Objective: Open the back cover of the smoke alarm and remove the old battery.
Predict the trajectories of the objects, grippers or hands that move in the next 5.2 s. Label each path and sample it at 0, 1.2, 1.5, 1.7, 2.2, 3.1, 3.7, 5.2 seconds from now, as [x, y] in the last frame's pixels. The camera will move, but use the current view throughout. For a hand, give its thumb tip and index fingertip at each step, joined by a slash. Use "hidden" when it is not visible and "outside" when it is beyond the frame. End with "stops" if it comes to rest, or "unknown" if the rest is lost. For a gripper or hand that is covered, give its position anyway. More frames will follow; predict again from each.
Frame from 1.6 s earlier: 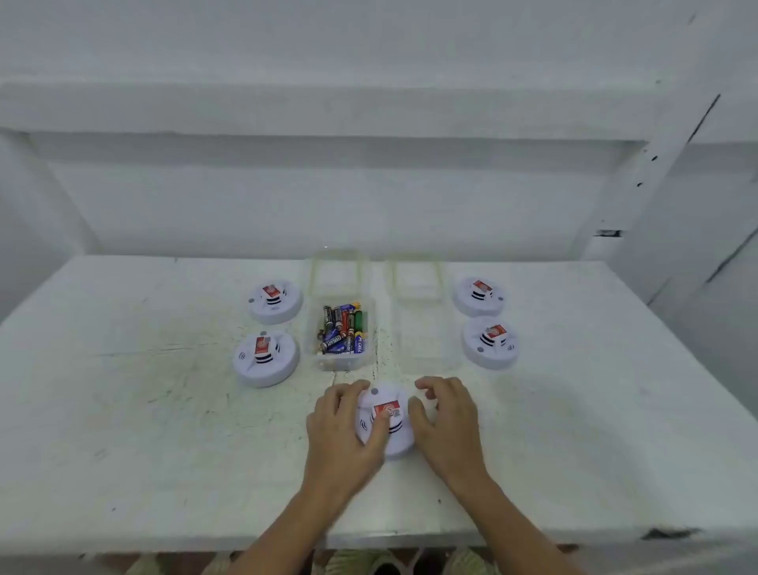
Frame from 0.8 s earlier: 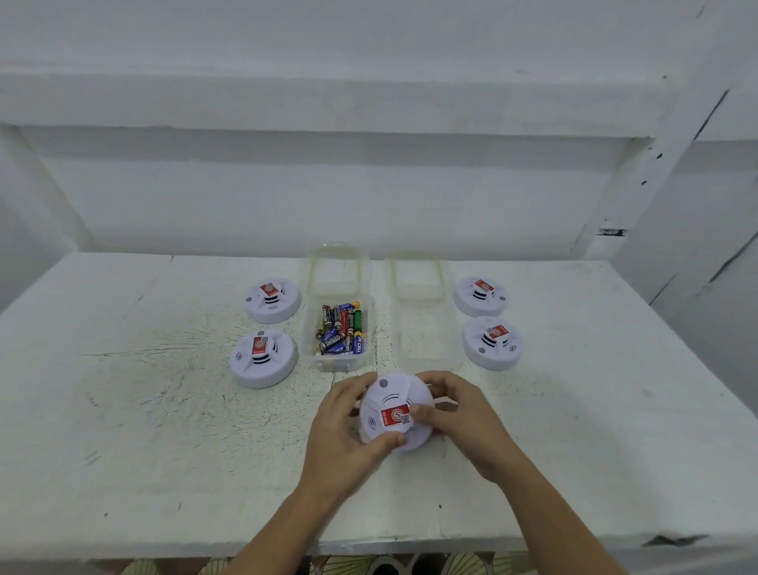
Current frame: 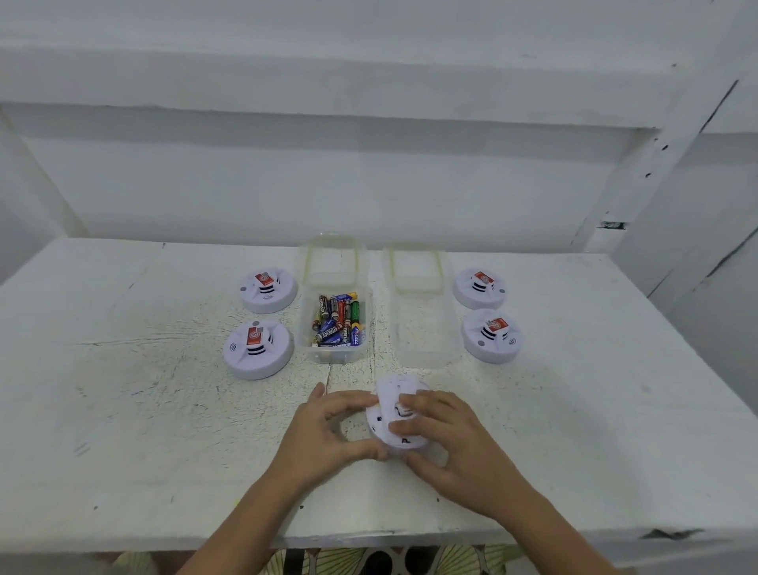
white plastic back cover: [400, 411] [388, 404] [389, 400] [391, 400] [390, 391] [394, 402] [477, 401] [447, 381]
left hand: [394, 457]/[384, 401] [425, 464]/[409, 380] [419, 463]/[405, 373] [419, 463]/[406, 377] [420, 456]/[401, 368] [423, 460]/[405, 380] [425, 481]/[396, 366] [416, 459]/[397, 376]
right hand: [401, 452]/[391, 428] [405, 423]/[394, 391] [410, 419]/[390, 382] [421, 417]/[402, 405] [439, 415]/[398, 405] [430, 408]/[411, 404] [491, 416]/[483, 396] [389, 396]/[398, 384]

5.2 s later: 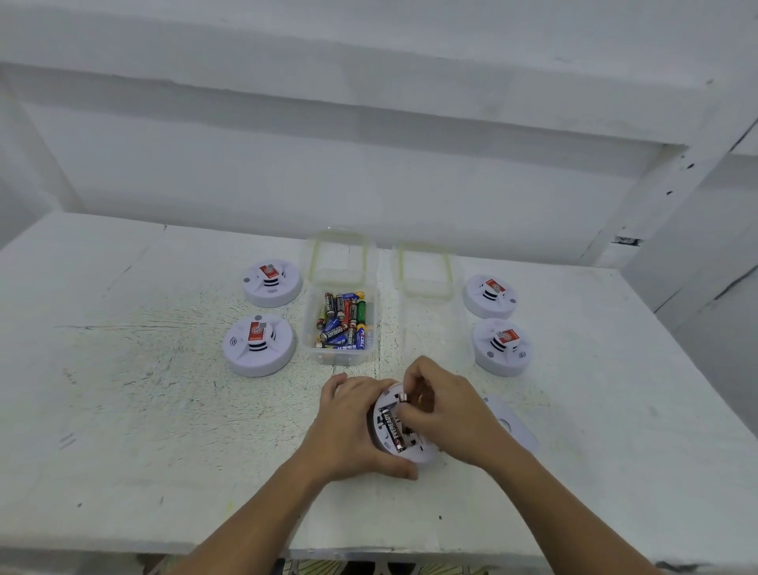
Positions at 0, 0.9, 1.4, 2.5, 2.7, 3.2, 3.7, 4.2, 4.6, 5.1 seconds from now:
white round smoke alarm: [405, 424] [410, 420] [411, 420] [402, 422] [401, 422] [404, 421] [412, 420] [411, 421] [411, 419] [390, 417]
black AA battery: [404, 414] [409, 315] stops
black AA battery: [392, 432] [393, 430] [392, 429] [392, 430] [391, 428] [399, 427] [432, 325] [422, 320] [416, 316] [414, 315]
left hand: [422, 474]/[404, 383] [423, 473]/[408, 377] [423, 474]/[406, 380] [413, 480]/[408, 386] [413, 479]/[408, 386] [415, 479]/[408, 389] [418, 480]/[407, 386] [418, 477]/[406, 384] [419, 475]/[408, 385] [398, 471]/[391, 390]
right hand: [397, 405]/[407, 394] [414, 309]/[414, 311] [436, 303]/[432, 304] [411, 440]/[411, 440] [411, 442]/[409, 440] [410, 434]/[407, 439] [438, 327]/[429, 328] [432, 318]/[418, 316] [430, 305]/[415, 305] [400, 366]/[397, 374]

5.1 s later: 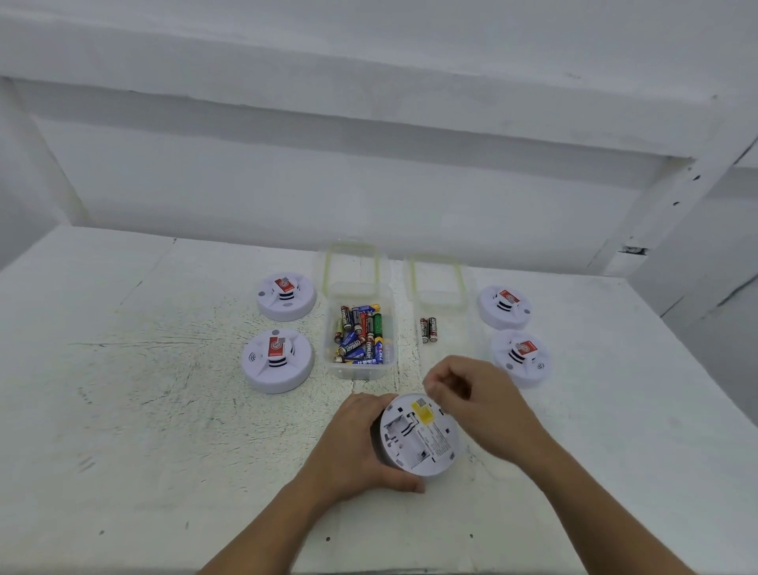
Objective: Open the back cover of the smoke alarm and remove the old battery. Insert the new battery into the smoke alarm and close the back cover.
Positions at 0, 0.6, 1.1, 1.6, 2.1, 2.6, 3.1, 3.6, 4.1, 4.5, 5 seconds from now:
white round smoke alarm: [418, 435] [323, 423] [323, 423] [331, 426] [330, 423] [328, 425] [327, 426] [325, 425] [329, 425] stops
black AA battery: hidden hidden hidden [346, 321] [324, 427] [316, 440] stops
left hand: [428, 492]/[418, 408] [332, 483]/[328, 400] [334, 485]/[324, 395] [333, 476]/[323, 386] [333, 470]/[325, 390] [328, 477]/[326, 391] [324, 482]/[327, 388] [321, 478]/[326, 387] [327, 479]/[327, 388] stops
right hand: [427, 383]/[425, 392] [345, 339]/[338, 344] [369, 339]/[356, 341] [348, 323]/[350, 325] [336, 427]/[330, 422] [321, 447]/[308, 437] [330, 447]/[318, 438] [327, 447]/[311, 432] [331, 439]/[319, 434] [342, 347]/[335, 343] [338, 345]/[344, 351]

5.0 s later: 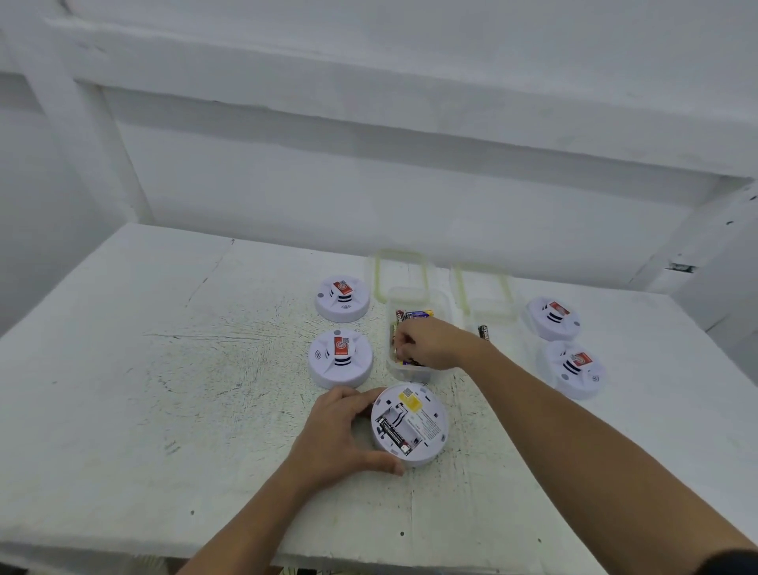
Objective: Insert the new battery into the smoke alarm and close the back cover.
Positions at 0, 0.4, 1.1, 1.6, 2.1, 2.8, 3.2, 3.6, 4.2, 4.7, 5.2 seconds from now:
white round smoke alarm: [409, 423] [410, 423] [410, 435] [409, 438] [408, 438] [408, 437] [430, 442] [497, 452] [512, 451] [505, 450] [505, 450]
white plastic back cover: [584, 455] [584, 455] [584, 455] [584, 455] [584, 455] [584, 455] [584, 455] [584, 451] [583, 445] [527, 444] [509, 447]
black AA battery: [394, 436] [394, 436] [396, 447] [396, 449] [396, 450] [396, 448] [417, 454] [480, 461] [494, 459] [486, 455] hidden
black AA battery: [409, 357] [411, 346] [407, 426] [404, 436] [406, 443] [404, 441] [426, 447] [489, 453] [504, 454] [495, 452] hidden
left hand: [409, 475]/[400, 391] [409, 473]/[400, 393] [410, 483]/[406, 403] [410, 481]/[403, 400] [408, 482]/[405, 406] [409, 482]/[403, 406] [434, 488]/[425, 406] [500, 499]/[479, 405] [521, 514]/[488, 404] [499, 500]/[480, 417] [494, 494]/[488, 415]
right hand: [400, 348]/[406, 353] [415, 332]/[409, 327] [396, 426]/[396, 408] [391, 433]/[391, 419] [390, 420]/[393, 422] [397, 419]/[409, 415] [421, 433]/[428, 418] [523, 427]/[529, 428] [572, 455]/[597, 466] [527, 466]/[533, 455] [513, 465]/[517, 451]

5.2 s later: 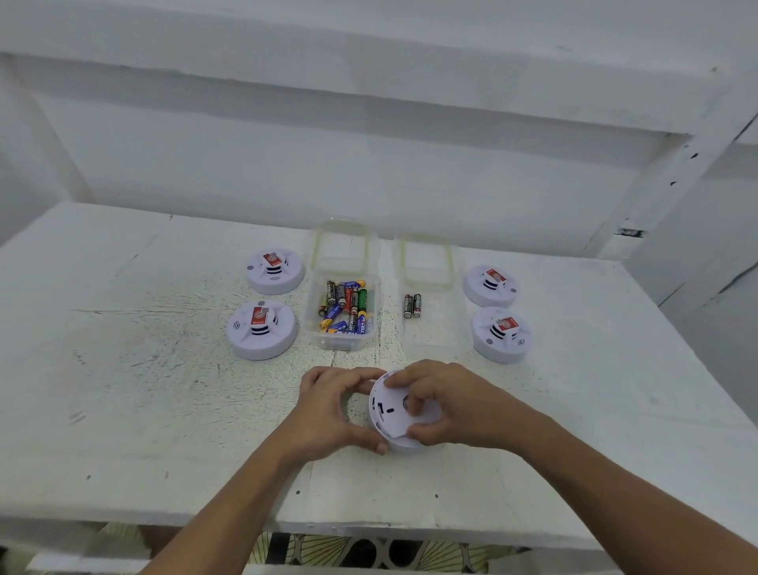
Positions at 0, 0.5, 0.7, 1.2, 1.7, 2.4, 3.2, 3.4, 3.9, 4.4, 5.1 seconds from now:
white round smoke alarm: [405, 410] [406, 411] [405, 410] [404, 410] [405, 410] [415, 383] [407, 383] stops
left hand: [391, 453]/[391, 377] [391, 453]/[393, 377] [391, 452]/[393, 377] [393, 454]/[393, 380] [394, 454]/[391, 382] [384, 389]/[389, 379] [379, 395]/[375, 380] [378, 396]/[375, 381] [377, 398]/[376, 385] [378, 396]/[372, 360] [382, 394]/[379, 356]
right hand: [412, 425]/[419, 411] [410, 425]/[416, 417] [412, 426]/[417, 417] [403, 426]/[414, 420] [400, 425]/[408, 419] [436, 387]/[424, 370] [432, 382]/[414, 370] [434, 383]/[416, 368] [432, 384]/[416, 372] [432, 388]/[418, 373] [430, 392]/[422, 365]

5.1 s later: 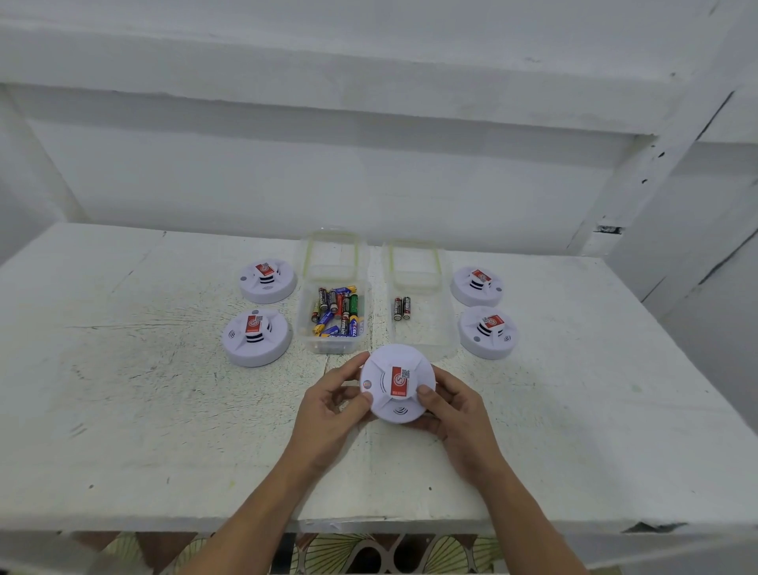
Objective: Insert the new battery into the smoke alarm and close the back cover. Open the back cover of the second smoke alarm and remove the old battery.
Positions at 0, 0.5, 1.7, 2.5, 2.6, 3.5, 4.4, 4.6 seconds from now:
white round smoke alarm: [398, 383] [398, 384] [395, 386] [391, 387] [386, 389] [373, 408] stops
left hand: [373, 392]/[369, 356] [381, 399]/[371, 356] [380, 399]/[368, 357] [374, 396]/[361, 362] [368, 388]/[362, 363] [350, 384]/[351, 375] [521, 360]/[477, 322] [522, 348]/[467, 319]
right hand: [419, 387]/[411, 363] [419, 389]/[411, 366] [413, 397]/[409, 369] [404, 402]/[411, 365] [400, 405]/[408, 368] [386, 421]/[394, 380] [513, 322]/[519, 327] [512, 333]/[509, 324]

